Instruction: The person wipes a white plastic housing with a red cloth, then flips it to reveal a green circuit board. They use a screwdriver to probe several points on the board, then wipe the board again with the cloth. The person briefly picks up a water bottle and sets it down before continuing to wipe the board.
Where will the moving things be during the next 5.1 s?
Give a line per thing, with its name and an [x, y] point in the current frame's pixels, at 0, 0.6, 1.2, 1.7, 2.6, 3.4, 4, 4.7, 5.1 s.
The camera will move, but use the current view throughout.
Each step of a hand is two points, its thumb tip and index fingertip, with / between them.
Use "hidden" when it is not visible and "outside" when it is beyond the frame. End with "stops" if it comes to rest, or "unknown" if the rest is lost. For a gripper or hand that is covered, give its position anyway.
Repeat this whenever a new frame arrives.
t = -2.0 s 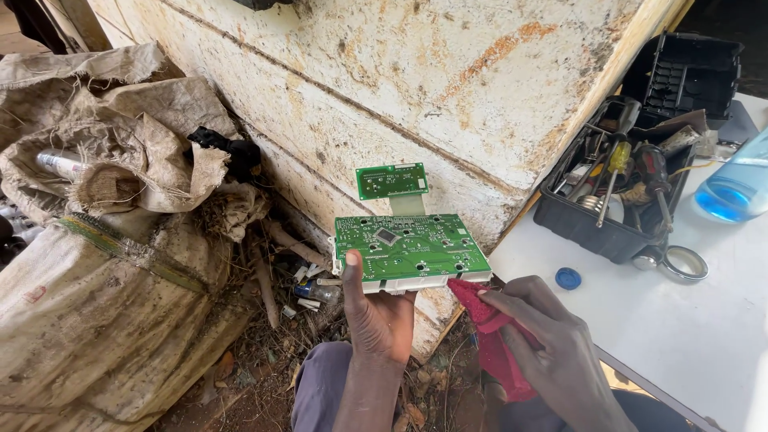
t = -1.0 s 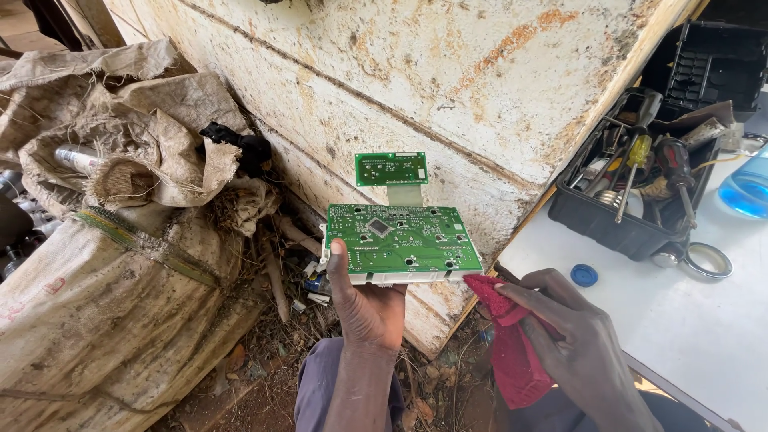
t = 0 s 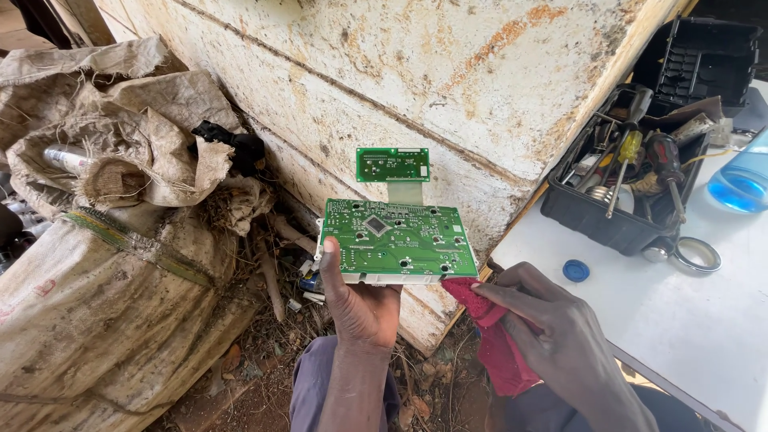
green circuit board in white housing: [397, 240] [391, 241] [392, 241] [390, 240] [395, 240] [387, 236] [366, 237] [365, 241] [371, 242]
red cloth: [498, 337] [498, 341] [477, 349] [464, 358] [461, 357] [474, 364] [444, 366] [447, 368] [454, 366]
left hand: [331, 246]/[351, 218] [308, 248]/[343, 214] [332, 252]/[349, 223] [344, 252]/[352, 225] [367, 263]/[350, 233] [325, 242]/[340, 214] [306, 252]/[342, 207] [303, 244]/[346, 213] [305, 240]/[351, 211]
right hand: [511, 309]/[471, 289] [511, 319]/[479, 292] [488, 315]/[481, 294] [486, 319]/[485, 307] [479, 329]/[477, 324] [504, 337]/[499, 332] [461, 345]/[459, 339] [455, 336]/[449, 315] [468, 327]/[462, 317]

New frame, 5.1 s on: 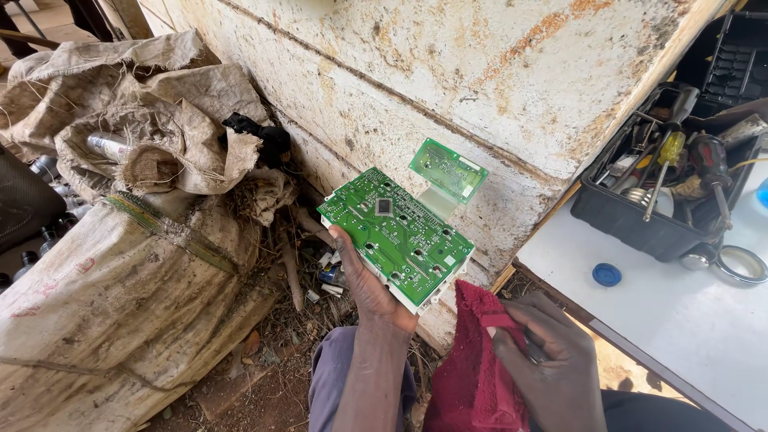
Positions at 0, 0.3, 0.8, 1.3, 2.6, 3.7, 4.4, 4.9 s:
green circuit board in white housing: [396, 236] [393, 236] [383, 235] [381, 232] [381, 230] [381, 237] [297, 236] [327, 231]
red cloth: [476, 366] [469, 355] [446, 355] [446, 357] [588, 349] [414, 371] [405, 255] [455, 391]
left hand: [332, 231]/[377, 206] [332, 236]/[370, 208] [324, 245]/[344, 218] [323, 246]/[346, 212] [323, 246]/[345, 203] [333, 258]/[330, 237] [246, 241]/[276, 207] [262, 248]/[291, 204]
right hand: [492, 327]/[486, 317] [479, 327]/[475, 309] [468, 321]/[464, 309] [471, 329]/[468, 325] [654, 358]/[649, 331] [399, 386]/[416, 378] [406, 289]/[411, 276] [457, 369]/[451, 376]

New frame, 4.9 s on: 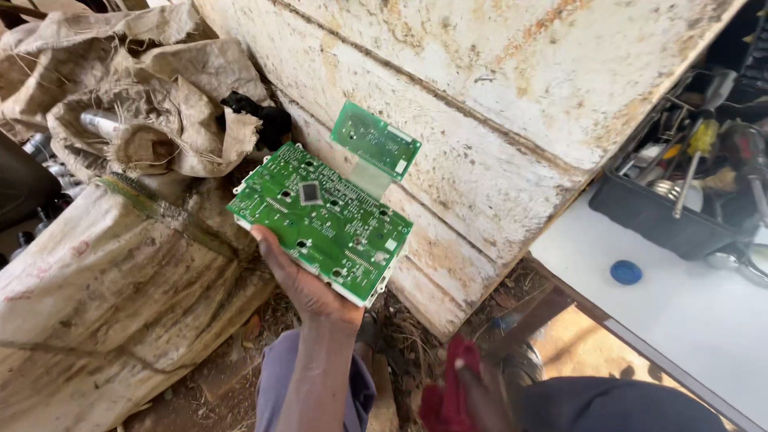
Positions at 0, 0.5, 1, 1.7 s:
green circuit board in white housing: [322, 222] [366, 221] [381, 220] [388, 219]
red cloth: [454, 386] outside outside outside
left hand: [248, 241]/[283, 192] [302, 233]/[335, 195] [318, 229]/[337, 215] [326, 229]/[338, 220]
right hand: [457, 364]/[450, 370] [726, 297]/[700, 289] [664, 263]/[648, 278] [725, 283]/[698, 247]

